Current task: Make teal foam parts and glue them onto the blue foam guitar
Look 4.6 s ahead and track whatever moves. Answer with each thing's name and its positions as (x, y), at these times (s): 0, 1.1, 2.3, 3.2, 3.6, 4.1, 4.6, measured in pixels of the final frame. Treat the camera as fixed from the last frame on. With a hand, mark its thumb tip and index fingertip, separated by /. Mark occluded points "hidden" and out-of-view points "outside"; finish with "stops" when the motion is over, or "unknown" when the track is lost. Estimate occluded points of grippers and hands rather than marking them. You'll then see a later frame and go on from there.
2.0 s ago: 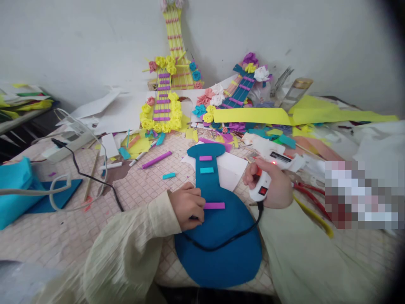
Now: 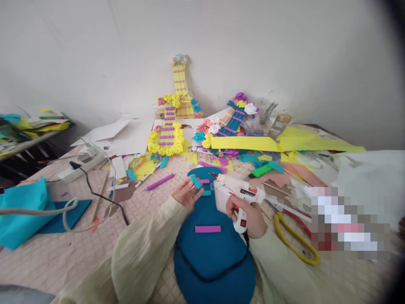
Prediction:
white hot glue gun: (240, 193) (235, 202) (235, 203) (235, 203) (235, 202) (235, 204) (233, 205)
small teal foam strip: (196, 182) (198, 191) (197, 191) (198, 192) (197, 192) (196, 191) (194, 188)
left hand: (193, 181)/(193, 177) (197, 192)/(198, 186) (197, 193)/(197, 188) (197, 194)/(197, 187) (196, 194)/(196, 187) (196, 192)/(195, 186) (193, 190)/(191, 184)
right hand: (230, 196)/(231, 211) (224, 209)/(228, 222) (223, 209)/(232, 224) (223, 210)/(234, 228) (224, 209)/(233, 225) (223, 211)/(234, 228) (222, 212)/(233, 229)

